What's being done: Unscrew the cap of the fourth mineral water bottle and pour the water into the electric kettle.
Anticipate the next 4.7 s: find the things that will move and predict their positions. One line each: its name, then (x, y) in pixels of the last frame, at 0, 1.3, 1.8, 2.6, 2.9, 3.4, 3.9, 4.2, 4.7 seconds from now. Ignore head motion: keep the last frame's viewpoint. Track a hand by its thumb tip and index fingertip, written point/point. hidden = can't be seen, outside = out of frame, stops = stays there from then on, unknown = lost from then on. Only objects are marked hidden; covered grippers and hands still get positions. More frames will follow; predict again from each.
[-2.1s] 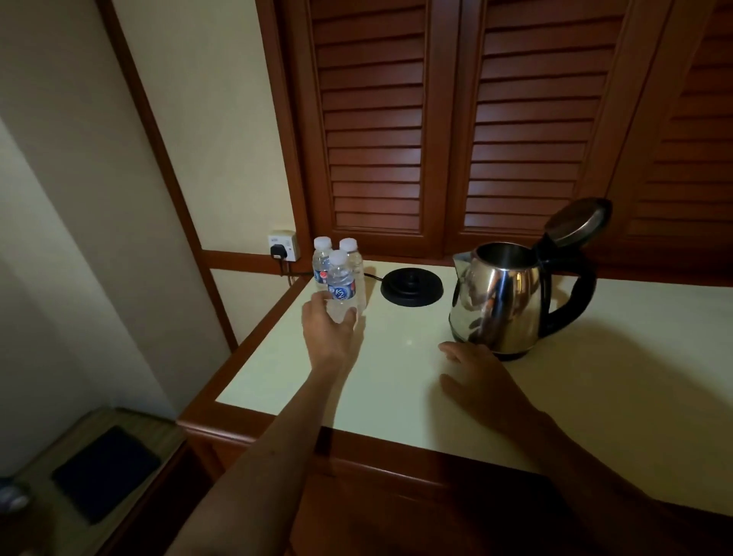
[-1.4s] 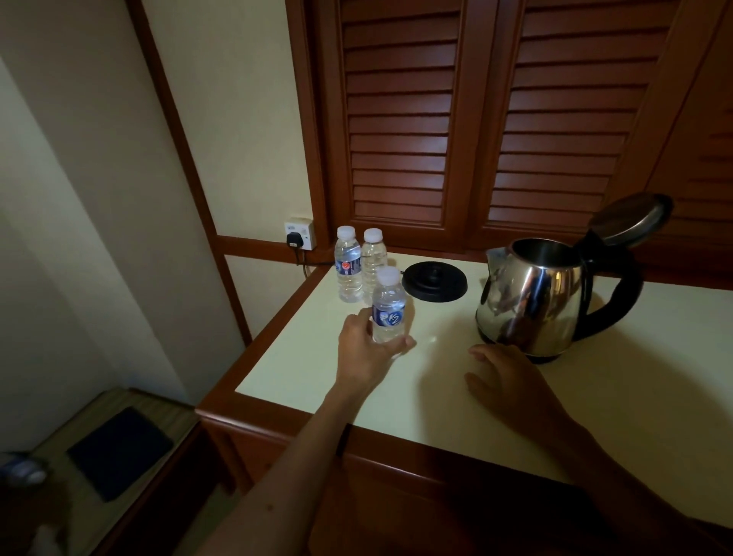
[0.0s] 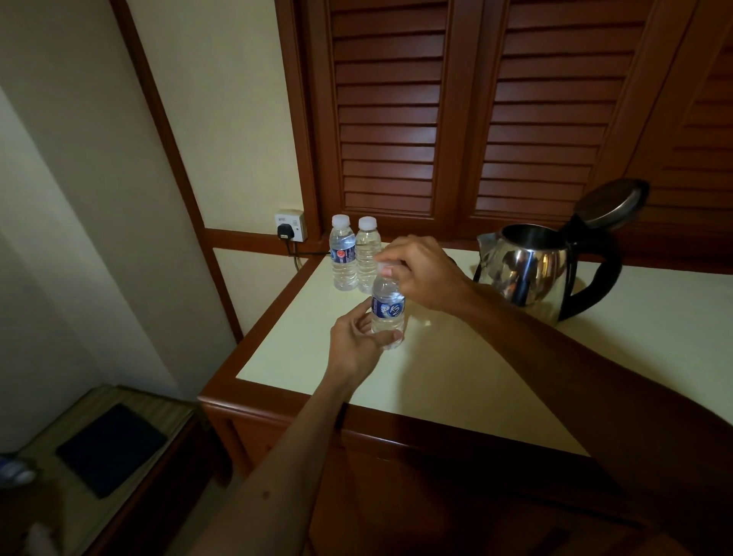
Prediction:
clear water bottle with blue label: (388, 310) (390, 308) (394, 307) (484, 236) (486, 231) (483, 232) (485, 229) stops
white bottle cap: (387, 268) (458, 308) (515, 360) stops
left hand: (400, 339)/(384, 303) (403, 338)/(388, 300) (411, 322)/(392, 301) (489, 260)/(467, 235) (478, 253)/(467, 229) (469, 249)/(468, 207) (470, 248)/(471, 209) (470, 245)/(471, 204) (475, 238)/(476, 196)
right hand: (386, 269)/(378, 267) (448, 313)/(443, 298) (532, 372)/(526, 349) (564, 378)/(554, 353) stops

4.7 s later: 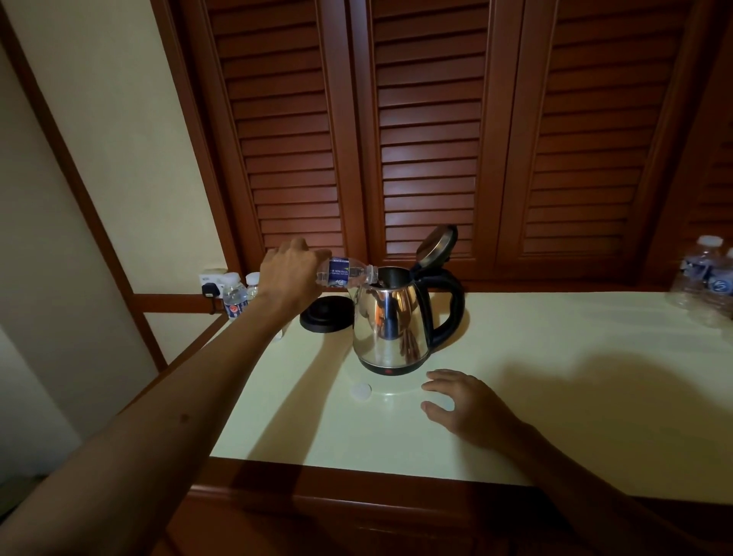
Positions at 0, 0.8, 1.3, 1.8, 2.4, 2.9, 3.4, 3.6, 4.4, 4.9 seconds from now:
clear water bottle with blue label: (339, 273) (343, 267) (349, 263) (353, 263) (335, 284) (318, 351) stops
white bottle cap: (362, 392) (362, 392) (362, 392) (362, 392) (362, 392) (362, 392) (348, 361) (315, 324) (295, 317) (294, 316)
left hand: (329, 284)/(328, 248) (328, 275)/(337, 239) (337, 259)/(350, 229) (338, 257)/(354, 228) (335, 308)/(315, 290) (333, 374)/(320, 346) (326, 381)/(318, 347) (325, 384)/(324, 351) (320, 384)/(323, 356) (316, 384)/(324, 358)
right hand: (423, 404)/(422, 383) (423, 402)/(421, 381) (422, 402)/(421, 382) (423, 407)/(422, 385) (421, 402)/(419, 379) (358, 387)/(367, 358) (347, 364)/(359, 362) (324, 329)/(318, 308) (301, 322)/(310, 322) (292, 319)/(306, 323)

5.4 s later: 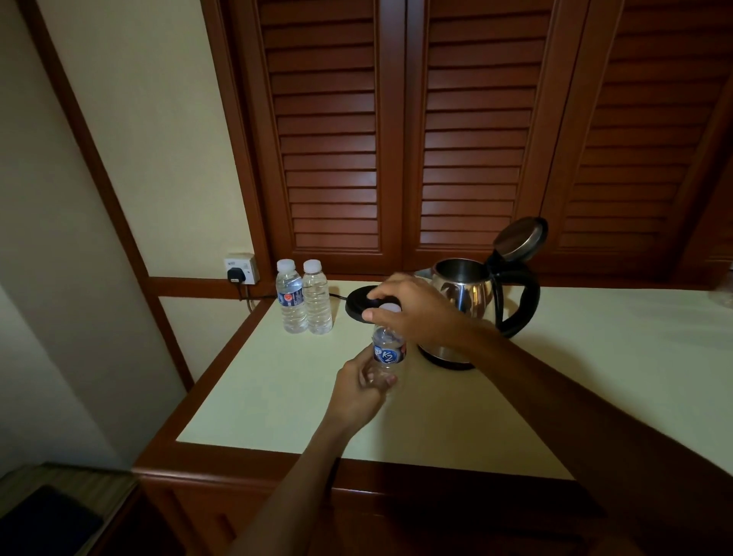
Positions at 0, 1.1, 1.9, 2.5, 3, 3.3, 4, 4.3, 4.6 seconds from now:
clear water bottle with blue label: (389, 351) (395, 346) (614, 366) (724, 300) (692, 276) stops
white bottle cap: (389, 310) (397, 309) (634, 325) outside (716, 244) stops
left hand: (393, 377)/(396, 350) (403, 383)/(397, 352) (571, 400)/(564, 404) (667, 329)/(646, 323) (657, 325)/(638, 308) (659, 324)/(637, 308) (661, 325)/(639, 312) (655, 343)/(646, 346) (600, 389)/(588, 397)
right hand: (365, 308)/(370, 297) (377, 343)/(393, 315) (597, 375)/(613, 336) (709, 308)/(726, 289) (676, 298)/(692, 290) (669, 294)/(683, 286) (685, 307)/(705, 300) (710, 343)/(704, 341) (632, 374)/(631, 372)

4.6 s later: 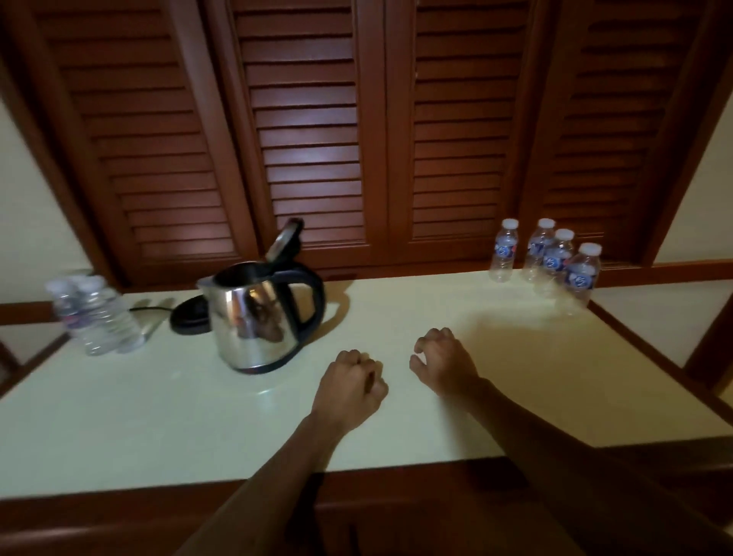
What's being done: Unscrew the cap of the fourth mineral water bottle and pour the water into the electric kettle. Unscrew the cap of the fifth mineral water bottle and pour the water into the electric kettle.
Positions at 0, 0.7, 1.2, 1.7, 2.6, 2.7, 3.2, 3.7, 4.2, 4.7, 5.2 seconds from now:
clear water bottle with blue and red label: (77, 318) (77, 318) (77, 318) (84, 319) (99, 388) (113, 391) stops
white bottle cap: (60, 285) (60, 285) (60, 285) (67, 284) (78, 345) (94, 347) (50, 359) (57, 361) (58, 356) (198, 411) (208, 417)
left hand: (376, 376)/(373, 384) (79, 415)/(75, 429) (95, 343)/(71, 317) (103, 339)/(93, 322) (115, 424)/(103, 395) (127, 429)/(115, 398) (127, 438)/(115, 411) (122, 443)/(113, 418) (118, 444)/(113, 412) (124, 437)/(118, 401) (121, 418)/(118, 385)
right hand: (416, 356)/(422, 354) (170, 398)/(173, 395) (148, 381)/(162, 376) (147, 381)/(159, 375) (102, 351)/(105, 339) (86, 344)/(87, 340) (43, 367)/(90, 357) (81, 357)/(51, 354) (60, 366)/(58, 363) (191, 416)/(196, 395) (292, 400)/(312, 369)

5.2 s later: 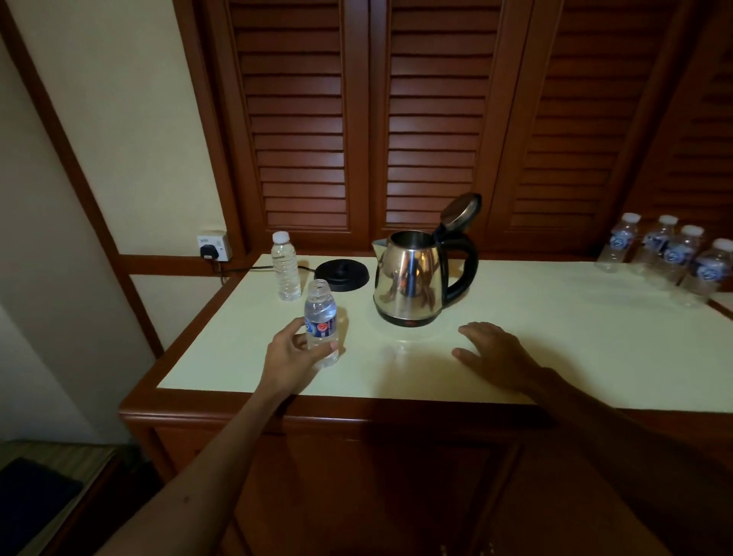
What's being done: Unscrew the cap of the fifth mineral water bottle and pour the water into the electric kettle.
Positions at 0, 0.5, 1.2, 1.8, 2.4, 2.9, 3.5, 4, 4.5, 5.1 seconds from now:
clear water bottle with blue and red label: (321, 326) (357, 269) (380, 247) (379, 246) (378, 243) (379, 242) (378, 240) (376, 238) stops
left hand: (335, 344)/(322, 319) (371, 286)/(352, 266) (385, 267)/(367, 247) (379, 268)/(361, 252) (375, 267)/(361, 242) (376, 267)/(360, 240) (375, 265)/(362, 235) (368, 260)/(360, 228) (365, 258)/(354, 229) (368, 253)/(360, 222)
right hand: (454, 349)/(461, 328) (472, 348)/(473, 326) stops

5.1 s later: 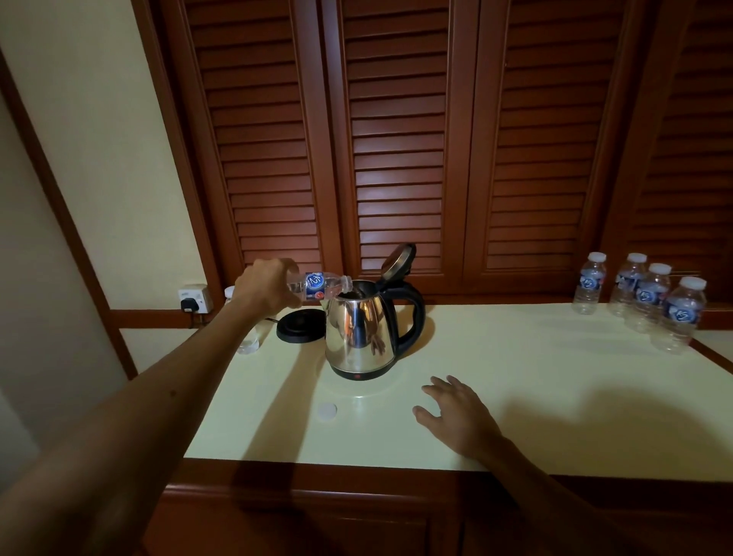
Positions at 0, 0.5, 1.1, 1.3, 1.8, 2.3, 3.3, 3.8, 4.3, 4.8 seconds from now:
clear water bottle with blue and red label: (315, 285) (314, 282) (322, 277) (324, 277) (325, 277) (322, 280) (273, 374) stops
white bottle cap: (328, 410) (328, 410) (328, 410) (328, 410) (328, 410) (328, 410) (328, 410) (295, 344) (258, 339) (257, 336)
left hand: (302, 306)/(297, 276) (303, 297)/(300, 264) (304, 287)/(310, 255) (299, 286)/(307, 259) (300, 290)/(308, 260) (304, 296)/(302, 268) (286, 395)/(272, 371) (286, 399)/(275, 374) (286, 400)/(281, 374) (288, 400)/(281, 376)
right hand: (414, 404)/(423, 383) (416, 405)/(423, 382) (415, 405)/(424, 382) (415, 404)/(424, 382) (416, 405)/(424, 382) (418, 403)/(423, 383) (323, 408)/(336, 389) (297, 348)/(290, 330) (269, 335)/(250, 331) (244, 335)/(281, 334)

